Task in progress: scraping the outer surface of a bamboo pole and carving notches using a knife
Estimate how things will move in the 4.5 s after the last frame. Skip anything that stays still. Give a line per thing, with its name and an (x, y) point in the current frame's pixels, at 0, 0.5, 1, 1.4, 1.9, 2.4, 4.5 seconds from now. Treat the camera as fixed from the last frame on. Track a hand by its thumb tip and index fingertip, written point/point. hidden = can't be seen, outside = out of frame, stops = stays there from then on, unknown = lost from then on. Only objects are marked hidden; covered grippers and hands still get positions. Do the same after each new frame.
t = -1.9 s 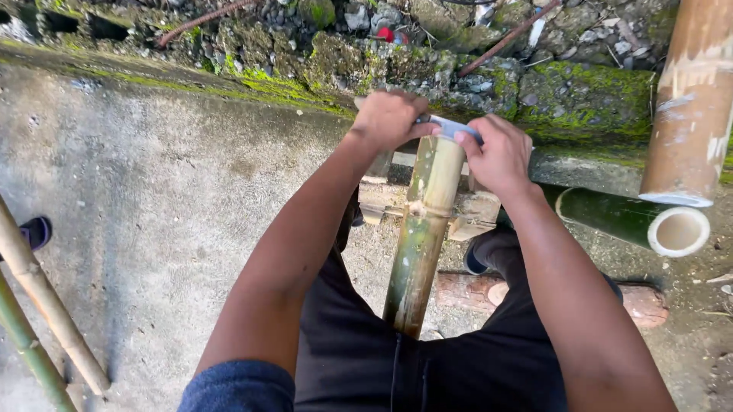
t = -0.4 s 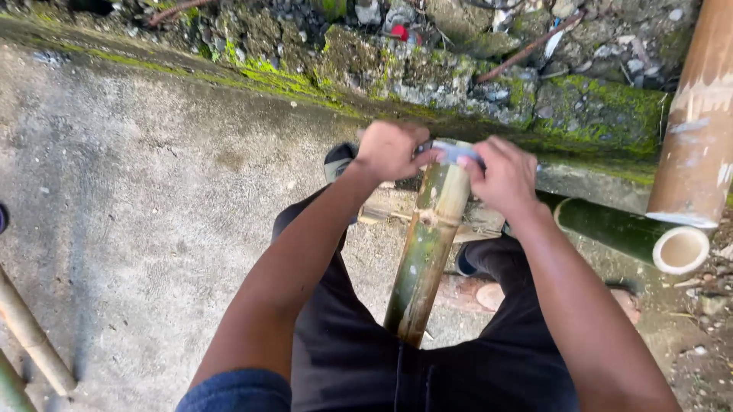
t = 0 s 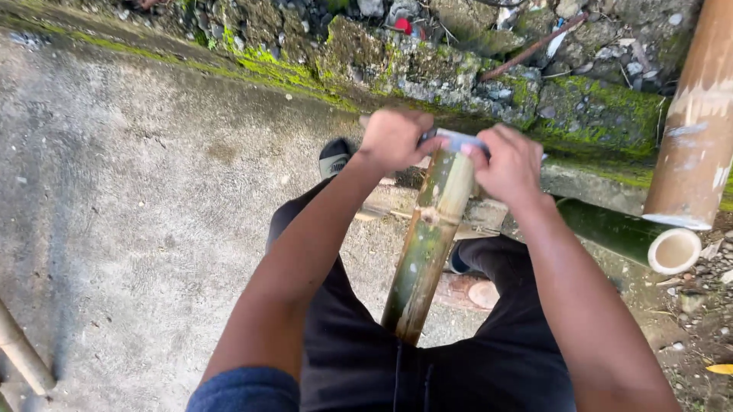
knife with dark wooden handle: (435, 137) (439, 141) (435, 145) (433, 227) (559, 180) (579, 178) (458, 130)
green and tan spotted bamboo pole: (429, 243) (429, 243) (429, 243) (429, 243) (429, 243) (445, 237) hidden
left hand: (445, 144)/(422, 134) (447, 143)/(422, 131) (440, 159)/(416, 147) (434, 229)/(404, 215) (479, 163)/(430, 136) (496, 152)/(450, 124) unknown
right hand: (467, 148)/(479, 147) (467, 153)/(481, 150) (463, 155)/(475, 151) (449, 233)/(462, 232) (553, 226)/(546, 234) (572, 206)/(564, 213) (459, 136)/(453, 145)

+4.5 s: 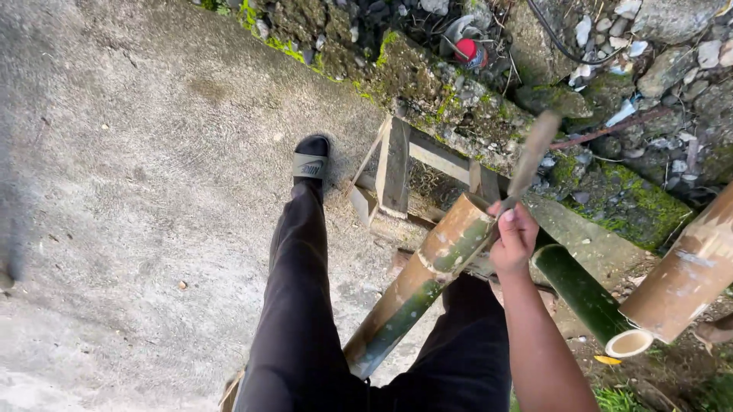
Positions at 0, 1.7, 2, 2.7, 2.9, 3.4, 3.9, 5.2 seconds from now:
knife with dark wooden handle: (510, 201) (553, 188) (584, 192) (586, 323) (583, 327) (550, 315) (550, 321) (555, 291)
green and tan spotted bamboo pole: hidden hidden (422, 258) (449, 357) (444, 347) (434, 324) (434, 324) (439, 313)
right hand: (510, 212)/(497, 215) (546, 219)/(521, 225) (569, 218)/(543, 228) (568, 338)/(535, 339) (565, 340)/(533, 339) (542, 324)/(514, 328) (542, 329)/(508, 330) (538, 311)/(509, 314)

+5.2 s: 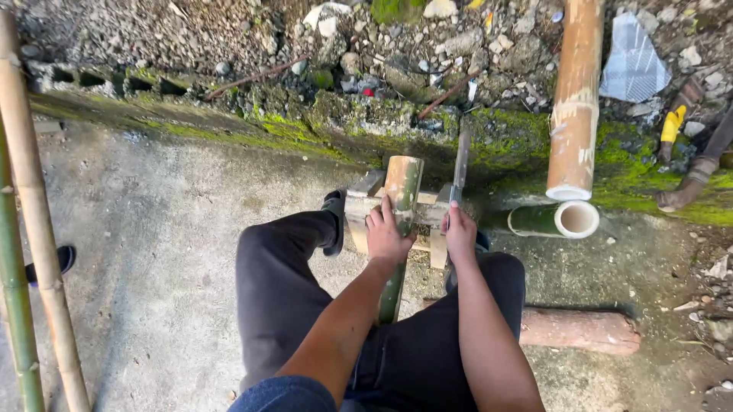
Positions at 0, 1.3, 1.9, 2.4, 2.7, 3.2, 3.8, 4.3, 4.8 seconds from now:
knife with dark wooden handle: (457, 188) (449, 182) (409, 155) (423, 130) (416, 135) (415, 134) (415, 135) (415, 139) (413, 142)
left hand: (414, 240)/(381, 201) (405, 221)/(381, 198) (429, 160)/(421, 137) (434, 139)/(406, 115) (426, 142)/(399, 121) (424, 142)/(397, 122) (424, 148)/(395, 128) (430, 147)/(401, 132) (432, 149)/(403, 142)
right hand: (455, 205)/(446, 223) (443, 198)/(434, 207) (428, 167)/(428, 171) (438, 154)/(439, 153) (432, 160)/(433, 158) (434, 158)/(435, 157) (433, 159)/(434, 159) (433, 160)/(433, 162) (433, 154)/(432, 156)

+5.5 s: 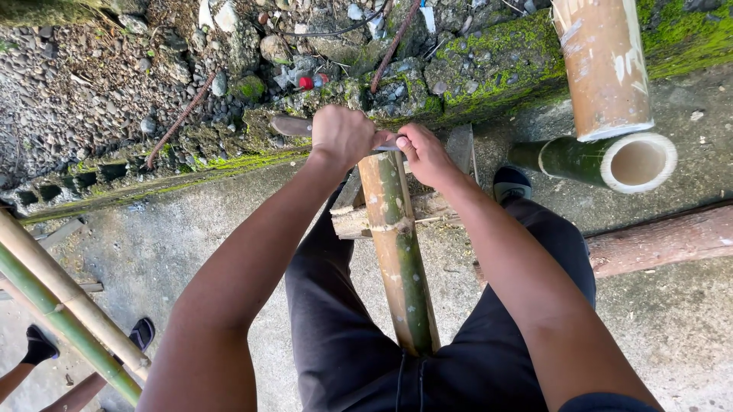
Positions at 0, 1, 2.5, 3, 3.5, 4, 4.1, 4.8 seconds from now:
knife with dark wooden handle: (364, 140) (365, 141) (370, 170) (372, 184) (373, 193) (372, 200) (372, 202) (373, 209)
left hand: (390, 139)/(346, 151) (389, 143)/(348, 154) (391, 167)/(353, 185) (394, 182)/(360, 198) (393, 189)/(360, 207) (393, 195)/(361, 215) (391, 197)/(359, 217) (392, 204)/(357, 226)
right hand: (397, 138)/(400, 138) (398, 141)/(402, 141) (399, 163)/(405, 161) (400, 179)/(408, 177) (400, 187)/(409, 186) (401, 194)/(406, 192) (401, 195)/(407, 192) (404, 203)/(406, 198)

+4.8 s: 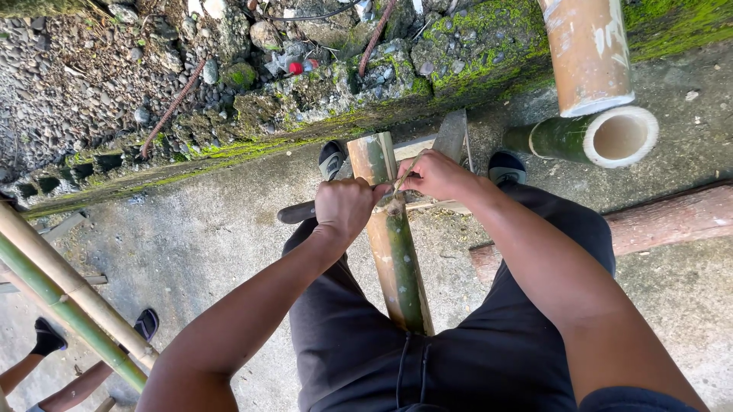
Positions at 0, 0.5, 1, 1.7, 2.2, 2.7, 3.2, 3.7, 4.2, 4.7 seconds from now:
knife with dark wooden handle: (369, 195) (368, 198) (351, 127) (348, 121) (350, 121) (353, 127) (355, 136) (355, 151) (357, 170) (360, 190)
left hand: (388, 188)/(353, 211) (385, 194)/(353, 211) (365, 121)/(326, 143) (365, 119)/(326, 136) (367, 122)/(328, 138) (365, 129)/(328, 144) (368, 135)/(329, 155) (368, 149)/(331, 171) (371, 169)/(334, 188) (374, 189)/(336, 209)
right hand: (400, 187)/(403, 183) (399, 190)/(403, 186) (391, 122)/(391, 114) (387, 120)/(390, 114) (388, 117)/(391, 114) (391, 125)/(392, 120) (397, 130)/(393, 126) (396, 147)/(396, 146) (401, 162)/(407, 162) (396, 187)/(412, 185)

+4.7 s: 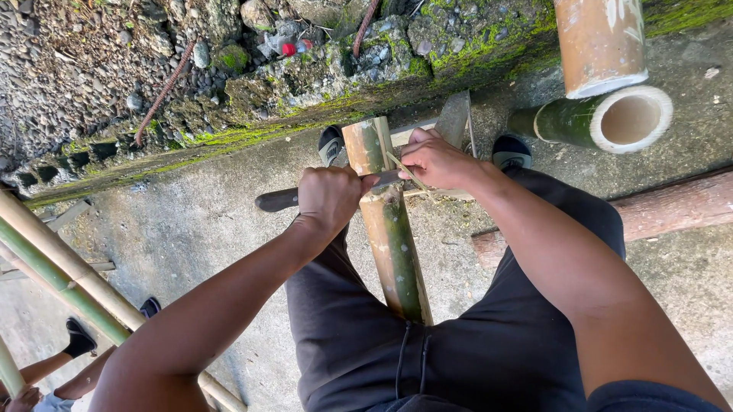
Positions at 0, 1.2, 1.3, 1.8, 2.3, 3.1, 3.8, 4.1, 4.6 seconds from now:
knife with dark wooden handle: (361, 183) (349, 122) (349, 122) (352, 124) (351, 137) (352, 174) (357, 188) (341, 149) (338, 122)
left hand: (375, 182)/(336, 203) (361, 122)/(322, 139) (361, 122)/(322, 139) (348, 130)/(322, 141) (363, 140)/(323, 154) (370, 175)/(330, 195) (374, 187)/(335, 207) (358, 146)/(314, 166) (353, 122)/(311, 137)
right hand: (398, 179)/(416, 177) (392, 122)/(393, 116) (392, 122)/(393, 117) (393, 129)/(394, 124) (393, 138)/(393, 133) (398, 174)/(398, 170) (403, 189)/(405, 188) (392, 150)/(391, 144) (383, 126)/(386, 121)

